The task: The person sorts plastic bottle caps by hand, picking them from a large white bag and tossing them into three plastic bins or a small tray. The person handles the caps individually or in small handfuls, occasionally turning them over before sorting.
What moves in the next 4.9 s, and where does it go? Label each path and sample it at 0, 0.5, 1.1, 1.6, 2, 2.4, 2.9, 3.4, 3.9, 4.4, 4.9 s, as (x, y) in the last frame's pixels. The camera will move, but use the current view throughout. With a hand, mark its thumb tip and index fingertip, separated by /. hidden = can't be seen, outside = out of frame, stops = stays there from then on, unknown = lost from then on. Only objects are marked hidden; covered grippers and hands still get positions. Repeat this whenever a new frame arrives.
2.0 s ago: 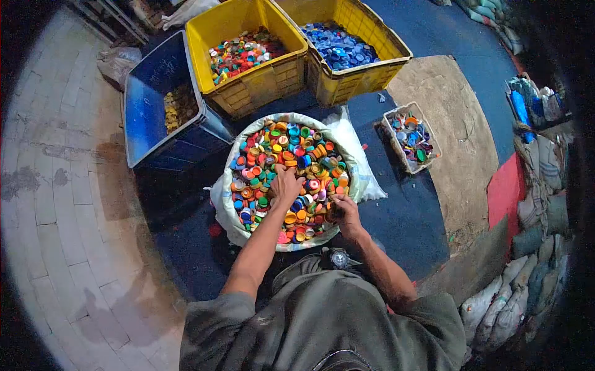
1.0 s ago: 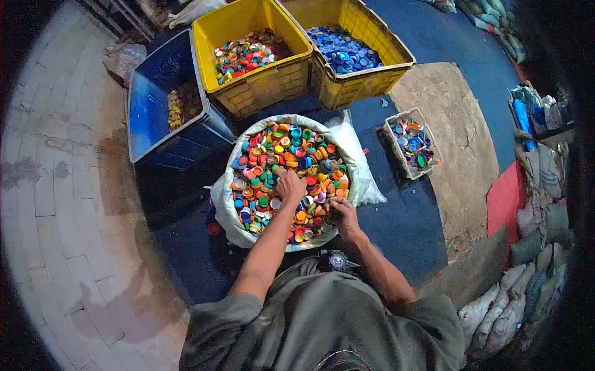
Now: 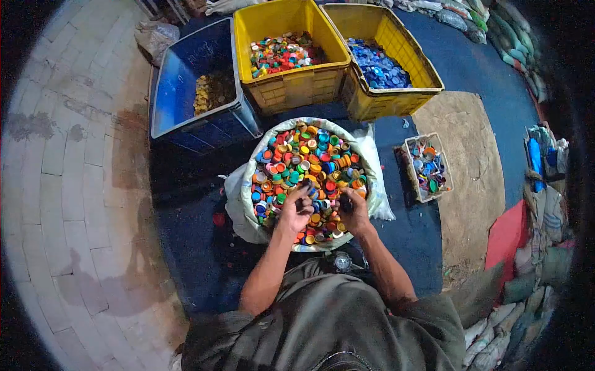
handful of dark bottle caps: (300, 204) (284, 201) hidden hidden hidden hidden hidden hidden hidden hidden hidden
handful of dark bottle caps: (346, 202) (323, 201) hidden hidden hidden hidden hidden hidden hidden hidden hidden
white bottle caps: hidden hidden (293, 201) (293, 201) (293, 201) (295, 203) (283, 205) (284, 223) (296, 219) hidden hidden
small handful of white bottle caps: hidden hidden hidden hidden hidden hidden hidden hidden hidden (329, 206) (347, 215)
left hand: (303, 188)/(307, 184) (284, 188)/(289, 184) (226, 63)/(256, 77) (280, 190)/(270, 181) (295, 207)/(286, 191) (295, 206)/(289, 194) (274, 205)/(278, 199) (279, 206)/(284, 212) (297, 203)/(297, 205) (303, 200)/(298, 192) (304, 192)/(319, 178)
right hand: (349, 190)/(343, 190) (330, 192)/(320, 188) (323, 69)/(316, 68) (345, 189)/(343, 183) (341, 205)/(340, 200) (343, 210)/(343, 205) (330, 208)/(337, 201) (325, 208)/(330, 199) (326, 210)/(330, 201) (332, 206)/(334, 197) (349, 218)/(345, 203)

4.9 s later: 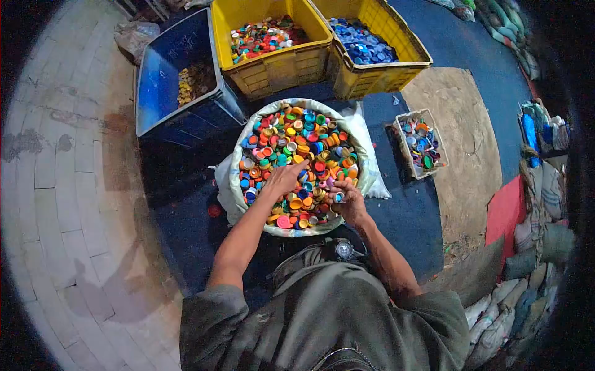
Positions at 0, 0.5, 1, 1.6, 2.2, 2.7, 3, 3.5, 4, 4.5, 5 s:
white bottle caps: hidden hidden hidden (282, 182) (269, 203) (275, 169) (253, 51) hidden hidden hidden hidden
small handful of white bottle caps: (338, 196) (333, 197) (328, 197) hidden hidden (310, 162) (279, 41) hidden hidden hidden hidden
handful of teal bottle caps: hidden hidden hidden hidden hidden hidden hidden hidden hidden (267, 158) (250, 175)
left hand: (292, 175)/(307, 159) (296, 175)/(303, 162) (296, 178)/(295, 166) (289, 179)/(282, 173) (257, 188)/(266, 187) (257, 157)/(272, 153) (212, 54)/(251, 48) (246, 139)/(248, 140) (268, 163)/(261, 152) (274, 157)/(269, 150) (240, 173)/(244, 168)
right hand: (342, 198)/(336, 183) (333, 197)/(328, 184) (327, 197)/(323, 184) (304, 161)/(307, 155) (288, 142)/(294, 133) (314, 155)/(306, 152) (306, 50)/(298, 48) (324, 133)/(322, 129) (323, 178)/(322, 172) (319, 183)/(318, 176) (297, 174)/(299, 170)

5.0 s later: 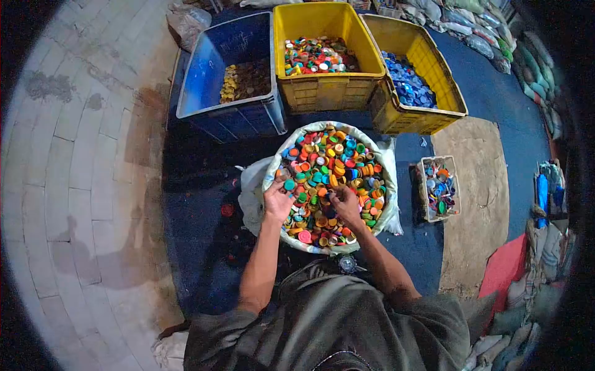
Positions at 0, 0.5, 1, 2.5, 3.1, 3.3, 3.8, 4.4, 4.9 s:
handful of teal bottle caps: (289, 185) (282, 210) hidden hidden (293, 205) (292, 209) (298, 202) (317, 157) hidden
handful of teal bottle caps: hidden (323, 179) (317, 176) (342, 196) hidden hidden hidden (348, 167) hidden
left hand: (281, 182)/(285, 177) (275, 197)/(283, 195) (299, 194)/(298, 195) (318, 186)/(305, 171) (289, 195)/(300, 193) (287, 199)/(299, 196) (291, 194)/(303, 190) (304, 142)/(314, 146) (288, 109)/(294, 110)
right hand: (331, 195)/(333, 191) (320, 185)/(322, 173) (321, 183)/(322, 171) (342, 184)/(342, 183) (321, 182)/(319, 165) (320, 181)/(310, 161) (324, 174)/(325, 163) (356, 162)/(351, 161) (380, 123)/(371, 120)

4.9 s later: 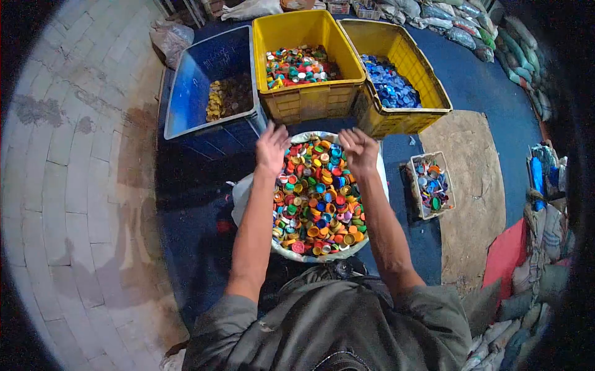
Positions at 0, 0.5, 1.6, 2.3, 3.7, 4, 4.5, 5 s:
left hand: (269, 125)/(276, 125) (315, 193)/(308, 182) (312, 187)/(311, 181) (291, 196)/(295, 196) (338, 159)/(335, 145) (332, 159)/(328, 161) (294, 196)/(303, 197) (290, 197)/(303, 197)
right hand: (361, 130)/(352, 128) (360, 214)/(358, 205) (355, 192)/(356, 184) (335, 165)/(341, 152) (356, 199)/(356, 200) (366, 192)/(368, 187) (333, 169)/(340, 156) (328, 167)/(337, 152)

